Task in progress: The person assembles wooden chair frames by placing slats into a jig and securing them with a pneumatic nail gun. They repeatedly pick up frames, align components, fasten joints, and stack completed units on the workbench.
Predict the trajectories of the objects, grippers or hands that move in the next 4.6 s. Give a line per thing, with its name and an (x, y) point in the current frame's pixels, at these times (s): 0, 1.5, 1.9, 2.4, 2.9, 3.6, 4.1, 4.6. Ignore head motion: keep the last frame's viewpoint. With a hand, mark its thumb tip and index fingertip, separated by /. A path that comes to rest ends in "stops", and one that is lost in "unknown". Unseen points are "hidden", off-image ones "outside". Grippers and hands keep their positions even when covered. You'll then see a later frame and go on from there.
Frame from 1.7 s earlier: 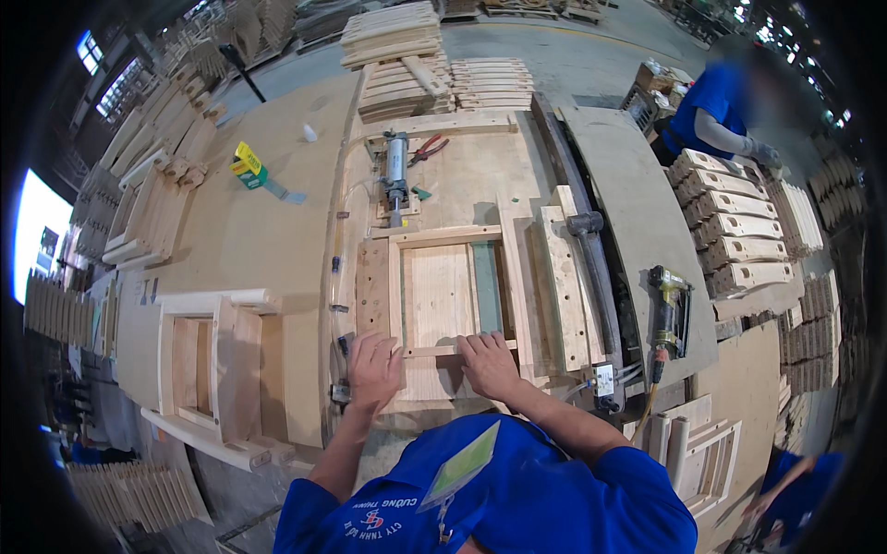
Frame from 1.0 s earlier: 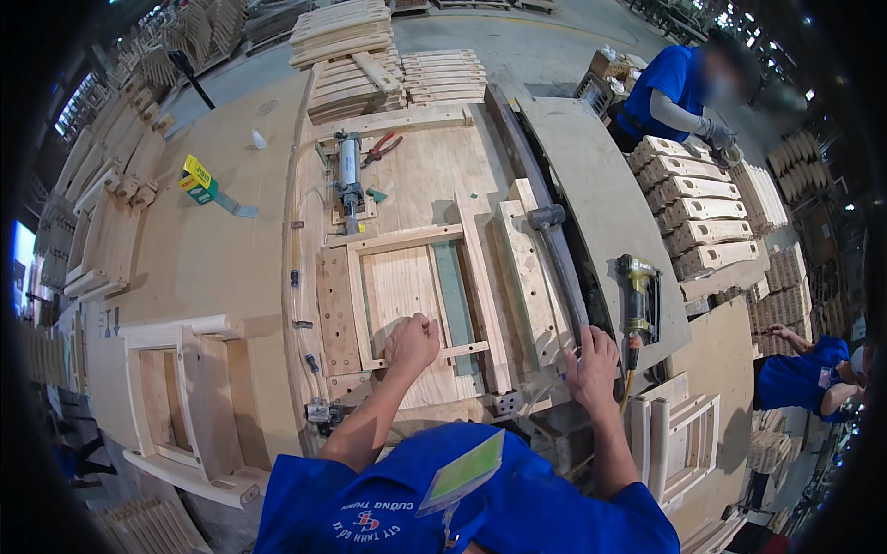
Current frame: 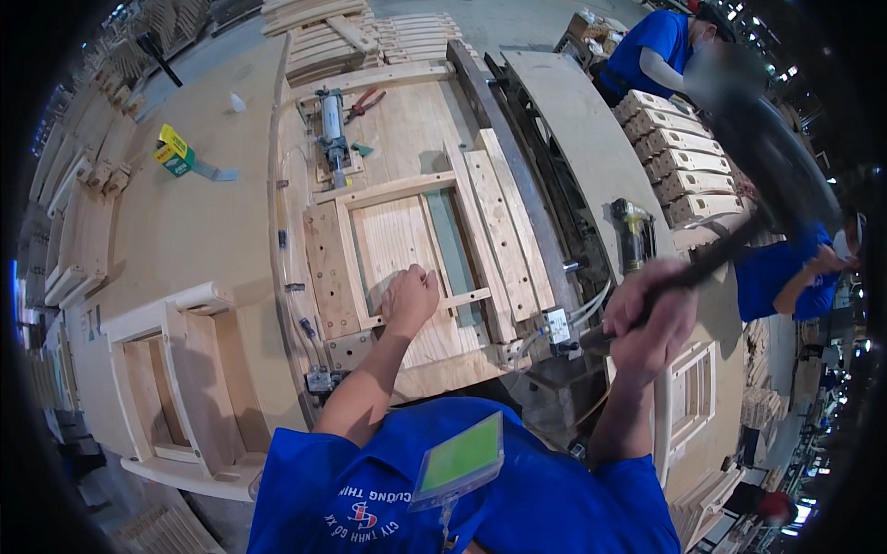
black rubber mallet: (748, 222) (376, 151) (354, 135) (470, 144) (516, 178) stops
yellow-green pneumatic nail gun: (635, 235) (635, 235) (635, 235) (635, 235) (635, 235) (649, 258) (531, 314) (519, 311)
left hand: (431, 276)/(423, 280) (444, 275)/(434, 277) (441, 277)/(432, 279) (432, 271)/(421, 275) (429, 276)/(420, 280) (480, 287)/(474, 295) (514, 322)/(517, 337) (511, 326)/(509, 341)
right hand: (664, 295)/(634, 282) (395, 196)/(406, 203) (366, 200)/(383, 211) (482, 192)/(492, 199) (549, 230)/(561, 214) (638, 248)/(639, 251) (522, 313)/(528, 320) (508, 314)/(514, 310)

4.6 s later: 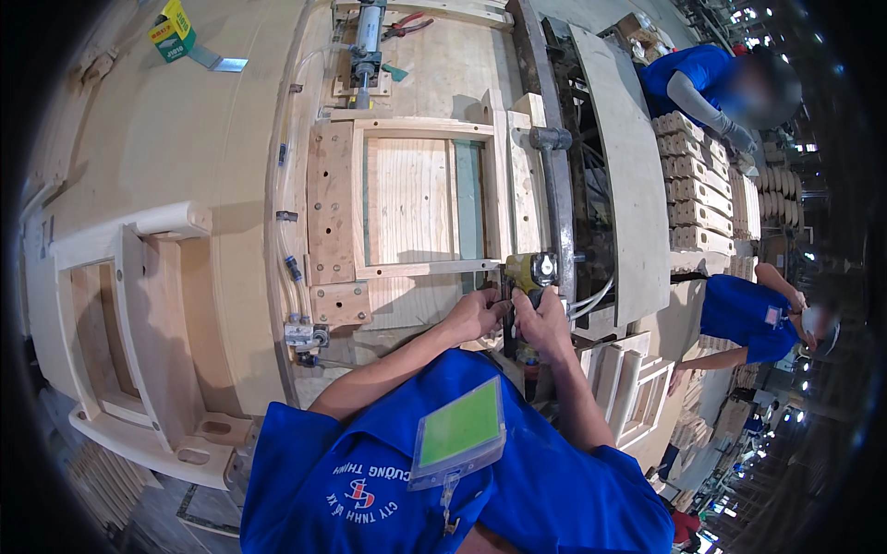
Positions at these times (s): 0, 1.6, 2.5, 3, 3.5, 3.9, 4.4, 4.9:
yellow-green pneumatic nail gun: (525, 291) (526, 152) (504, 141) (402, 121) (400, 117) (413, 231) (396, 251) (517, 269)
left hand: (509, 302)/(503, 316) (507, 189)/(499, 178) (503, 179)/(491, 177) (431, 140)/(426, 147) (430, 142)/(429, 147) (449, 248)/(456, 247) (441, 256)/(450, 252) (382, 299)/(372, 288)
right hand: (516, 292)/(519, 288) (513, 140)/(516, 145) (493, 143)/(498, 146) (405, 132)/(408, 118) (407, 130)/(410, 116) (427, 244)/(406, 231) (412, 267)/(393, 253) (523, 275)/(523, 277)

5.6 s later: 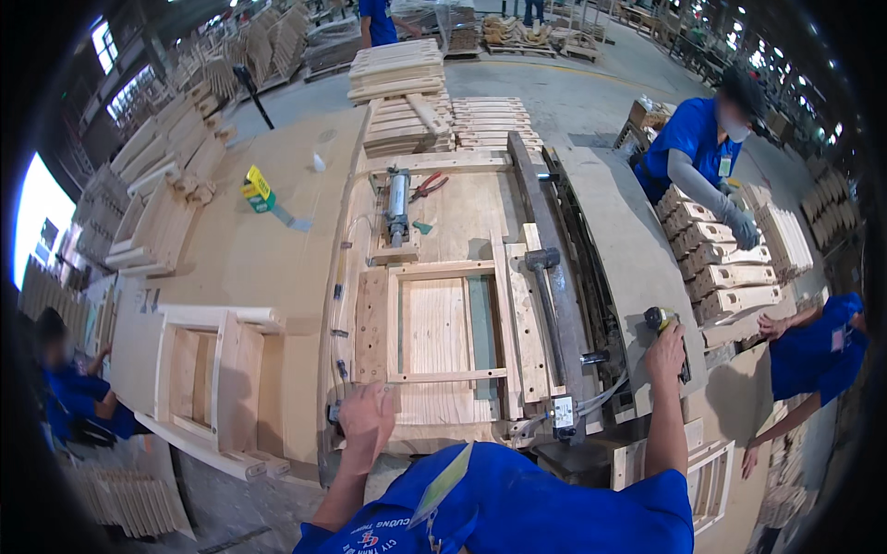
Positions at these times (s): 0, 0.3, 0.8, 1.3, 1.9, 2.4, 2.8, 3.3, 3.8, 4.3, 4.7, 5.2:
wooden chair frame: (450, 324) (448, 327) (448, 324) (456, 315) (399, 291) (203, 329) (194, 362) (189, 368) (205, 373) stops
wooden chair frame: (700, 488) (700, 488) (700, 488) (700, 488) (700, 488) (700, 488) (700, 488) (700, 488) (700, 488) (703, 500) (739, 488) (599, 338)
left hand: (394, 395)/(386, 387) (452, 379)/(442, 366) (462, 388)/(456, 371) (475, 375)/(462, 363) (339, 376)/(340, 333) (130, 453)/(129, 438) (191, 457)/(194, 436) (187, 451)/(188, 442) (227, 410)/(222, 389) (542, 384)/(544, 373) (550, 397)/(554, 383) (529, 415)/(548, 397)
right hand: (658, 339)/(672, 325) (627, 357)/(641, 340) (549, 425)/(545, 416) (568, 378)/(569, 366) (538, 294)/(535, 232) (234, 247)/(238, 228) (206, 304)/(221, 285) (206, 289)/(227, 283) (511, 362)/(504, 350) (666, 498)/(681, 500) (740, 494)/(740, 493) (690, 349)/(666, 329)

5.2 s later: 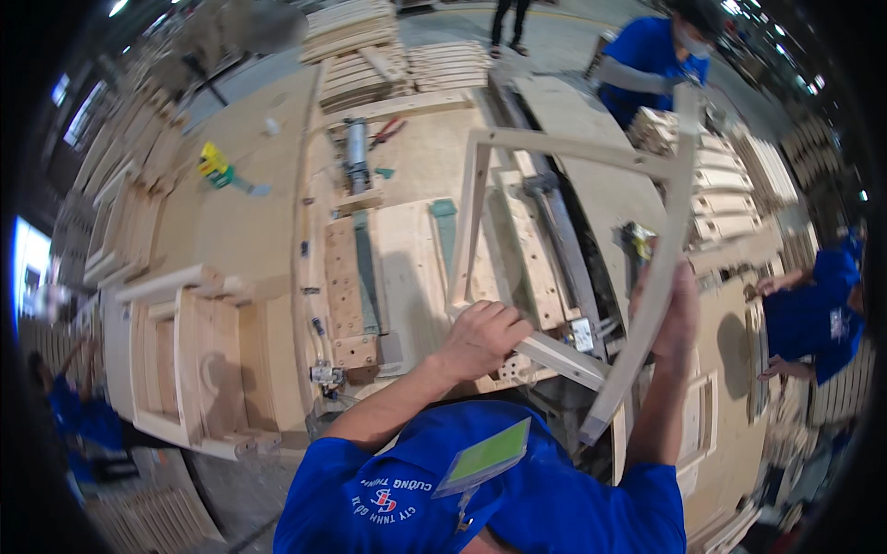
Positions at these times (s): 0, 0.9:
wooden chair frame: (582, 256) (422, 260)
left hand: (515, 349)/(533, 327) (435, 331)/(423, 319)
right hand: (684, 270)/(656, 250) (475, 256)/(490, 229)

